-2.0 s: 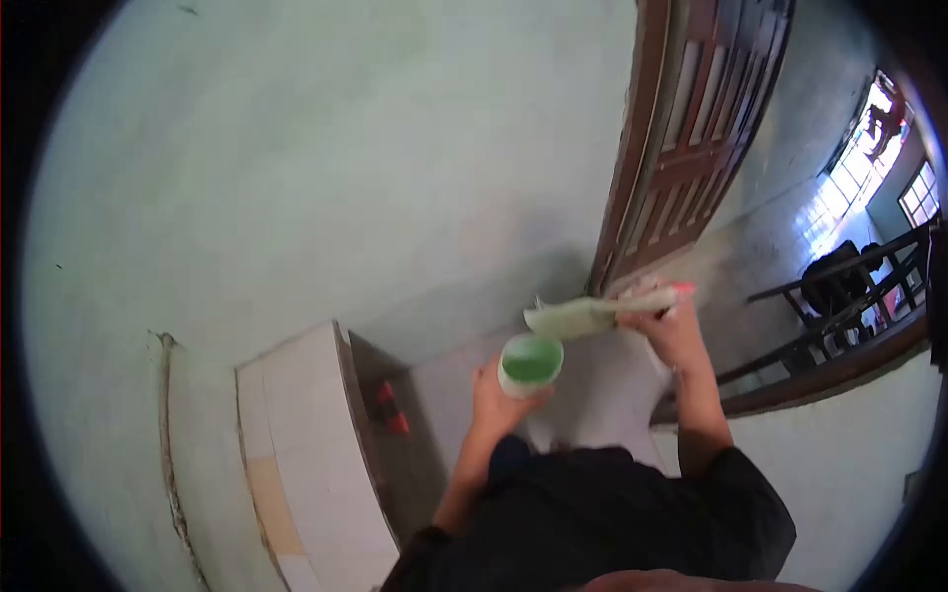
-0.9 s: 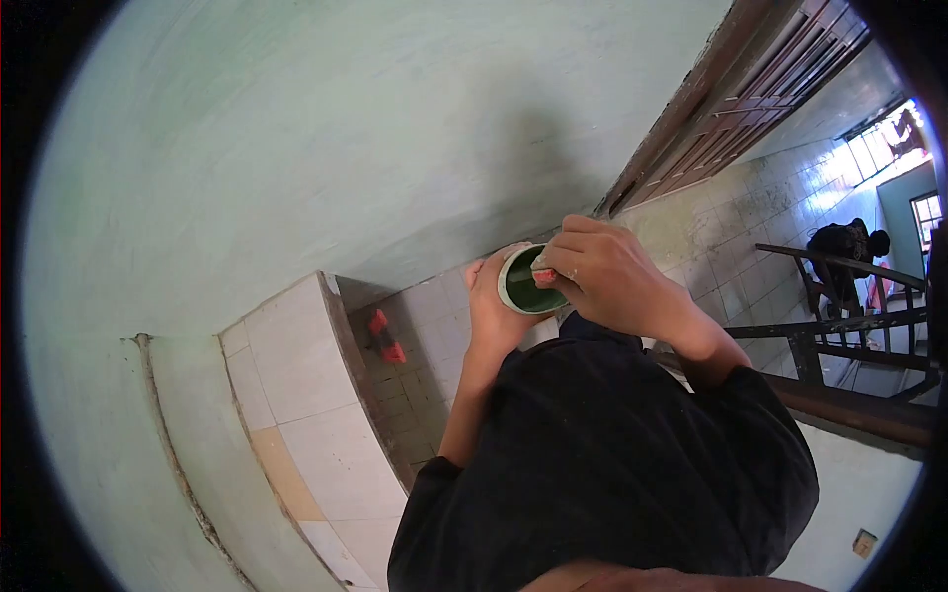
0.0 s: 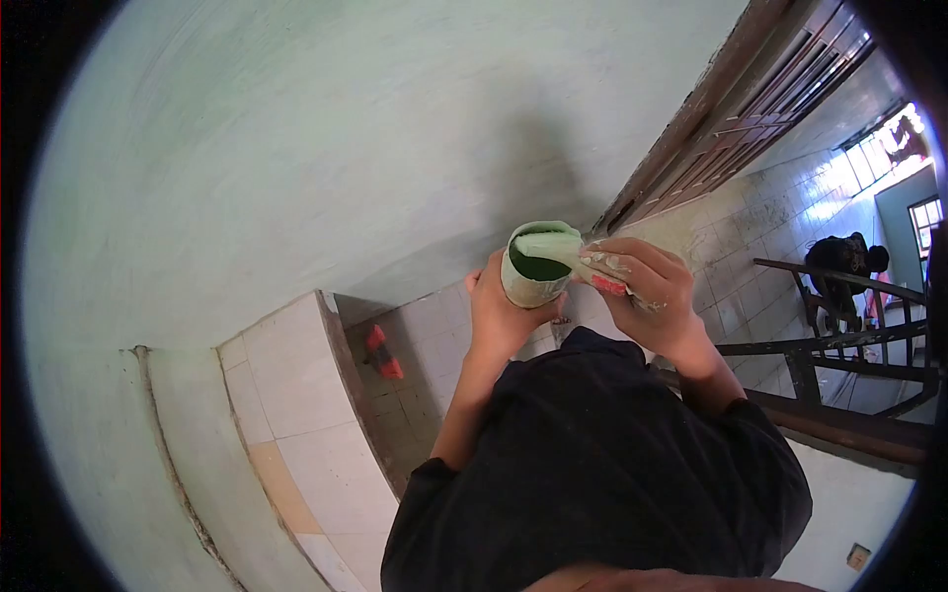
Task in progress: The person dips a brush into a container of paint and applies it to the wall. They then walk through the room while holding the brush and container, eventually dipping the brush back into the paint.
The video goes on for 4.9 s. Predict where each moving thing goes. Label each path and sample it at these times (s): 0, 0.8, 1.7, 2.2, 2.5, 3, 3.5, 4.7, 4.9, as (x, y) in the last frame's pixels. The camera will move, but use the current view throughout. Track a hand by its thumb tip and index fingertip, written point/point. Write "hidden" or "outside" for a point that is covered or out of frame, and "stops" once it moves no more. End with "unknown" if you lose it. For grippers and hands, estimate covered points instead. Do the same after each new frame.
small plastic cup of green paint: (539, 263) (552, 264) (556, 270) (558, 261) (559, 256) (551, 253) (633, 273) (664, 311) (665, 314)
paintbrush with red-tipped handle: (572, 259) (593, 263) (578, 263) (600, 253) (597, 256) (606, 265) (687, 302) (749, 305) (752, 300)
left hand: (561, 303)/(528, 249) (567, 300)/(543, 240) (583, 304)/(557, 244) (577, 303)/(553, 243) (579, 296)/(551, 240) (578, 298)/(551, 249) (647, 332)/(641, 271) (665, 353)/(668, 292) (664, 354)/(666, 291)
right hand: (595, 280)/(592, 261) (612, 275)/(622, 257) (590, 272)/(599, 265) (616, 273)/(627, 265) (623, 287)/(632, 273) (616, 298)/(633, 289) (679, 337)/(698, 318) (739, 320)/(754, 302) (740, 314)/(753, 298)

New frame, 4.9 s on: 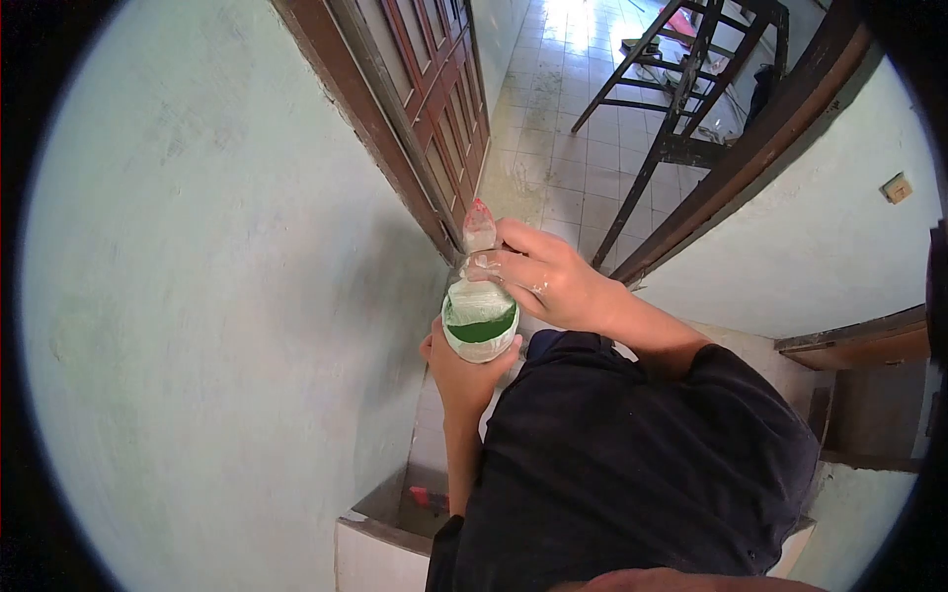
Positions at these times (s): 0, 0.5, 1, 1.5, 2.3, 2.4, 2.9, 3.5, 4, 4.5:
small plastic cup of green paint: (480, 323) (482, 325) (472, 332) (458, 335) (448, 350) (444, 355) (433, 371) (392, 423) (339, 388) hidden
paintbrush with red-tipped handle: (478, 266) (480, 268) (466, 279) (449, 284) (445, 282) (444, 275) (439, 288) (358, 334) hidden hidden
left hand: (516, 345)/(462, 308) (519, 344)/(466, 308) (509, 350)/(453, 319) (493, 352)/(438, 326) (489, 360)/(429, 339) (485, 364)/(424, 343) (477, 385)/(415, 365) (436, 432)/(378, 420) (383, 391)/(334, 386) unknown
right hand: (487, 284)/(472, 268) (477, 272)/(475, 261) (462, 260)/(467, 264) (454, 252)/(455, 271) (452, 266)/(469, 164) (452, 255)/(464, 158) (445, 261)/(438, 268) (367, 315)/(353, 314) unknown

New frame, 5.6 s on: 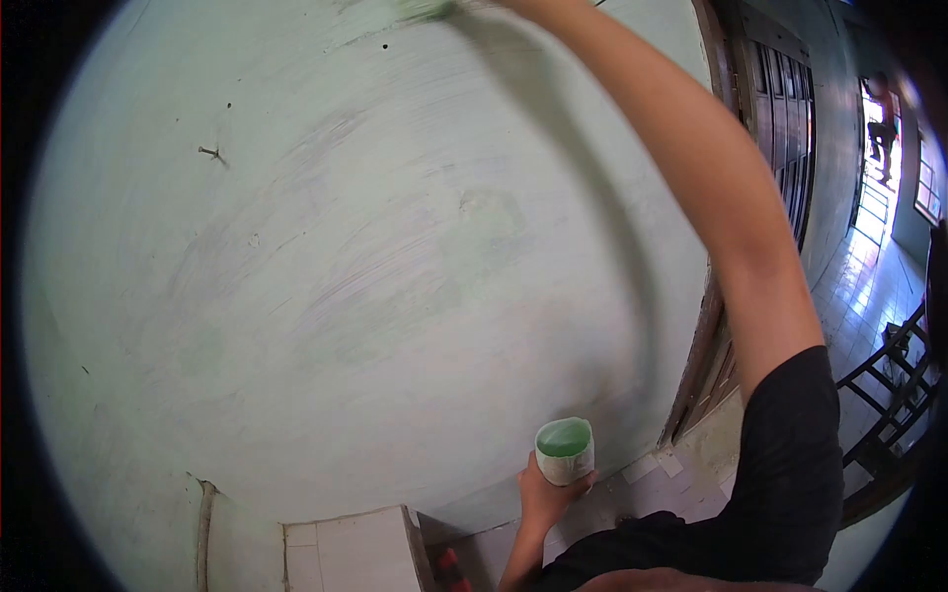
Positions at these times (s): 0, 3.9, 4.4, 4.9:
small plastic cup of green paint: (564, 450) hidden (577, 433) (573, 437)

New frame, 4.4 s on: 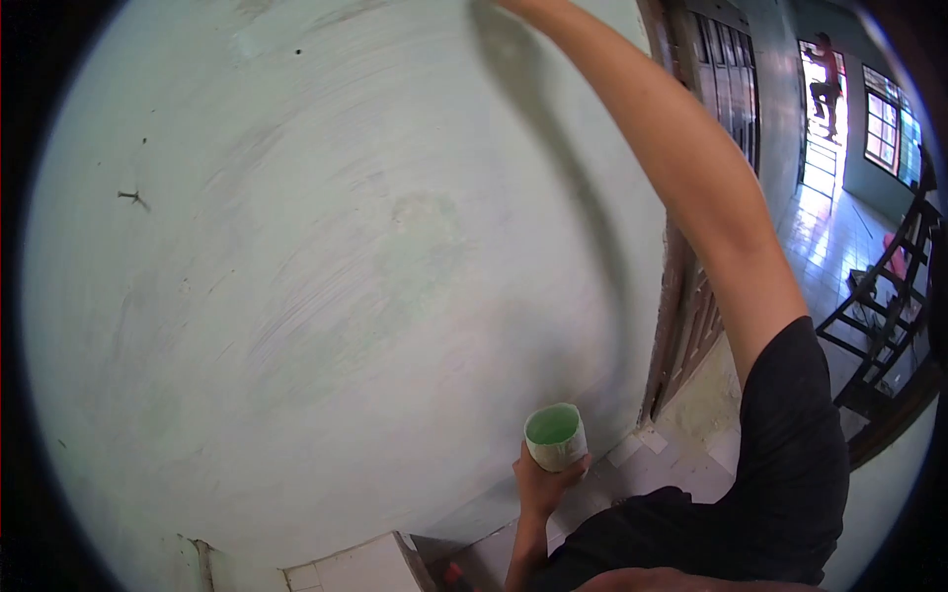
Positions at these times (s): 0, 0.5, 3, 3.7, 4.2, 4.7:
small plastic cup of green paint: (555, 437) (552, 441) hidden hidden (528, 446) (535, 438)

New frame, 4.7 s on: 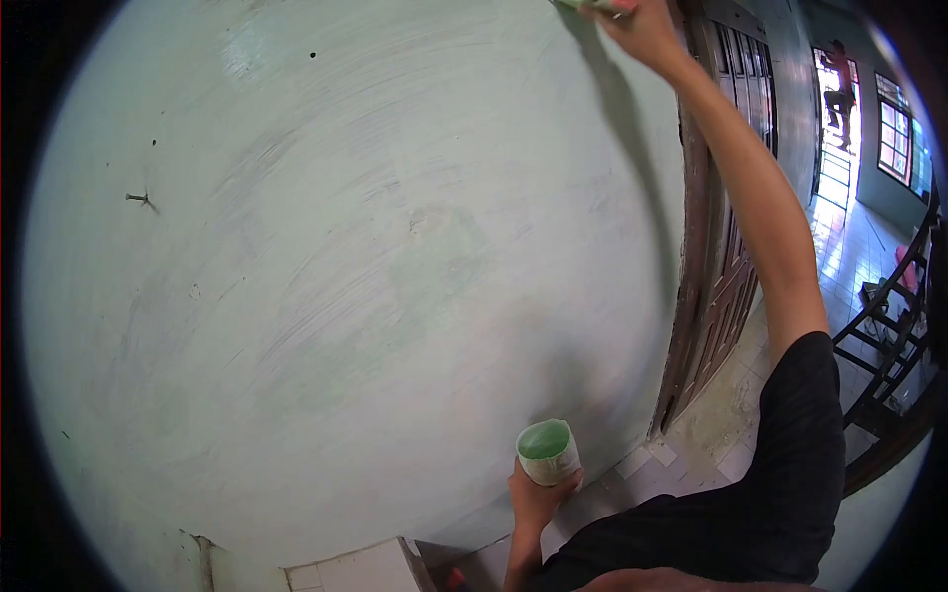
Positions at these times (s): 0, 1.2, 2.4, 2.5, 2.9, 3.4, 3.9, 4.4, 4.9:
small plastic cup of green paint: (548, 451) hidden (522, 493) (519, 495) (538, 488) (537, 509) (536, 530) (609, 532) (648, 516)
paintbrush with red-tipped handle: (600, 4) hidden (470, 2) outside (244, 89) (323, 151) (406, 217) (655, 422) (693, 501)

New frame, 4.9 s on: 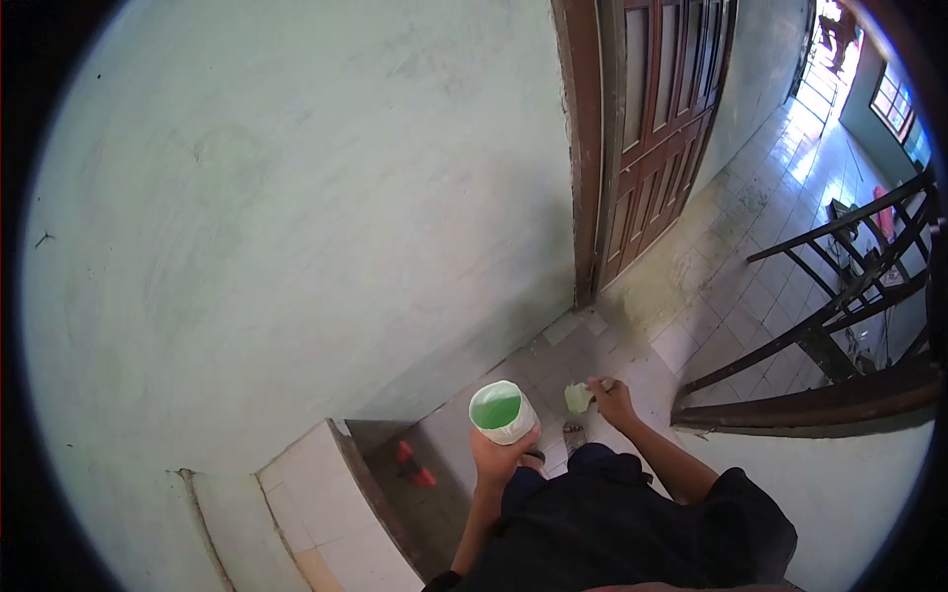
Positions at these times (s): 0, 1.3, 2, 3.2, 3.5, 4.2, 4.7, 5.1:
small plastic cup of green paint: (502, 411) (359, 572) (359, 559) (344, 573) (344, 573) (344, 573) (358, 556) (379, 538)
paintbrush with red-tipped handle: (590, 392) (405, 530) (384, 518) (425, 492) (419, 497) (405, 506) (392, 521) (366, 558)
left hand: (536, 430)/(515, 406) (377, 557)/(359, 572) (378, 548)/(369, 565) unknown
right hand: (589, 382)/(591, 392) (416, 543)/(413, 535) (404, 533)/(394, 533) (432, 510)/(426, 504) (429, 516)/(424, 512) (407, 509)/(409, 506) (391, 517)/(396, 513) (374, 562)/(370, 556)

